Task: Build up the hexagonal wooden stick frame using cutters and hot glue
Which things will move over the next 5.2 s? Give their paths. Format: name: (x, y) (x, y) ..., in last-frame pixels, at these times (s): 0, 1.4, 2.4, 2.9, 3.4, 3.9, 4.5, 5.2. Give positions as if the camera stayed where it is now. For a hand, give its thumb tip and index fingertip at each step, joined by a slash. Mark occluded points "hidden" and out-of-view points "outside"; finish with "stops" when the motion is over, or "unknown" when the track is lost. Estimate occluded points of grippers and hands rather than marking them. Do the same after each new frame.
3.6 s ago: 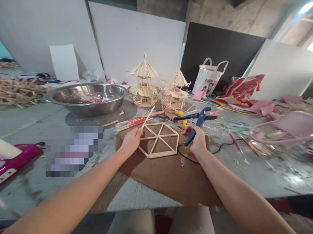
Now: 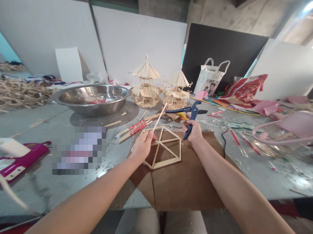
blue cutters: (193, 114) (191, 115) (171, 131) stops
thin wooden stick: (158, 120) (168, 115) (171, 118) (171, 120) (171, 120) (171, 120) (170, 119) (167, 120)
left hand: (153, 133)/(155, 140) (162, 126)/(162, 134) (162, 129)/(162, 136) (163, 132)/(160, 140) (163, 131)/(161, 139) (164, 129)/(162, 138) (163, 130)/(163, 135) (162, 129)/(161, 137)
right hand: (188, 122)/(188, 120) (185, 130)/(181, 125) (177, 140)/(172, 125) (176, 142)/(171, 126) (176, 141)/(173, 129) (176, 141)/(173, 131) (175, 140)/(174, 135) (171, 137)/(174, 138)

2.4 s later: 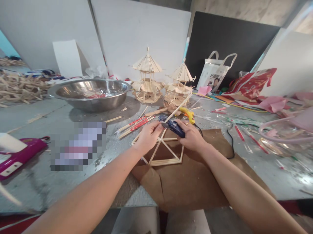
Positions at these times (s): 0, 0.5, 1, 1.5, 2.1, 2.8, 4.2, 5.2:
blue cutters: (173, 127) (172, 128) (171, 128) (172, 128) (172, 129) (171, 127) (187, 124) (184, 128)
thin wooden stick: (174, 113) (174, 116) (174, 115) (174, 115) (172, 114) (169, 116) (163, 127) (169, 156)
left hand: (164, 125)/(164, 132) (165, 128)/(162, 136) (165, 126)/(163, 135) (166, 125)/(163, 134) (165, 126)/(165, 131) (164, 125)/(162, 134) (165, 129)/(166, 131) (170, 158)/(166, 158)
right hand: (180, 137)/(174, 121) (179, 138)/(173, 122) (179, 138)/(175, 125) (179, 138)/(175, 127) (177, 137)/(176, 131) (173, 133)/(176, 134) (183, 129)/(193, 124) (181, 131)/(189, 123)

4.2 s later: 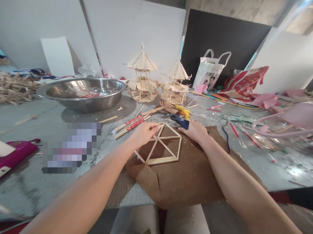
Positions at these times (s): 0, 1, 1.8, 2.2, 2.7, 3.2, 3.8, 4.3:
thin wooden stick: (159, 125) (166, 155) (163, 156) (163, 157) (162, 157) (162, 158) (162, 158) (161, 154)
left hand: (161, 128)/(162, 129) (167, 156)/(162, 157) (165, 158)/(162, 157) (167, 159)/(162, 158) (167, 158)/(162, 158) (167, 158)/(162, 159) (166, 158)/(162, 159) (164, 154)/(159, 156)
right hand: (179, 128)/(189, 122) (177, 130)/(186, 122) (178, 129)/(185, 122) (178, 129)/(186, 122) (178, 130)/(186, 122) (178, 129)/(186, 122) (177, 130)/(185, 122) (188, 120)/(189, 120)

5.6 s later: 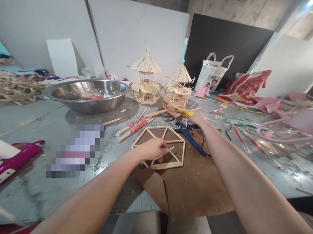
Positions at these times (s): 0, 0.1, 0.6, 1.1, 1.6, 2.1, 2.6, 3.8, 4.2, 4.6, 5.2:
thin wooden stick: (165, 153) (165, 152) (165, 152) (163, 148) (165, 137) (163, 132) (159, 129) (160, 129) (166, 136) stops
yellow hot glue gun: (186, 112) (187, 113) (199, 106) (207, 95) (200, 119) (199, 131) (194, 140) (193, 142) (199, 133) (200, 131) (200, 131)
left hand: (169, 151)/(165, 156) (169, 151)/(166, 156) (170, 150)/(165, 155) (171, 148)/(167, 151) (170, 140)/(166, 143) (166, 130)/(163, 132) (159, 127)/(159, 127) (159, 127)/(160, 127) (170, 133)/(169, 134) (172, 137)/(171, 137) (171, 137)/(172, 137)
right hand: (188, 118)/(189, 118) (189, 117)/(190, 117) (202, 115)/(205, 110) (205, 105)/(204, 103) (194, 128)/(196, 129) (193, 134)/(193, 130) (188, 146)/(189, 141) (186, 148)/(189, 143) (190, 140)/(194, 137) stops

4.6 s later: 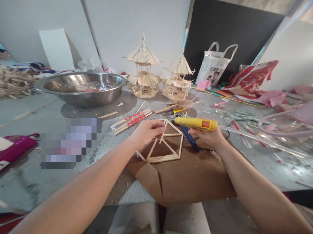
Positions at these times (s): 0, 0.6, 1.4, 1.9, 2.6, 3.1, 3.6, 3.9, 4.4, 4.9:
thin wooden stick: (163, 131) (163, 131) (163, 131) (164, 134) (164, 142) (164, 150) (164, 153) (164, 154) stops
yellow hot glue gun: (198, 124) (197, 123) (205, 112) (201, 96) (193, 110) (196, 113) stops
left hand: (168, 130)/(167, 130) (168, 130)/(168, 130) (167, 129)/(168, 129) (169, 133)/(168, 135) (170, 140)/(169, 141) (169, 150)/(169, 150) (169, 153)/(168, 155) (168, 154)/(168, 156) stops
right hand: (188, 132)/(194, 130) (189, 132)/(194, 130) (196, 118)/(200, 119) (196, 102)/(200, 102) (194, 111)/(200, 112) (186, 127)/(183, 127) (182, 133)/(180, 134) (181, 138)/(179, 138) (179, 166)/(178, 153) (177, 164)/(178, 154)

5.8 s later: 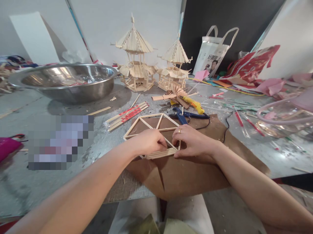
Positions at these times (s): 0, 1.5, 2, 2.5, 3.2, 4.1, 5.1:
right hand: (175, 158)/(175, 148) (175, 158)/(175, 148) (175, 159)/(175, 148) (174, 159)/(171, 151) (173, 157)/(172, 152) (186, 118)/(187, 119) (195, 108)/(198, 108)

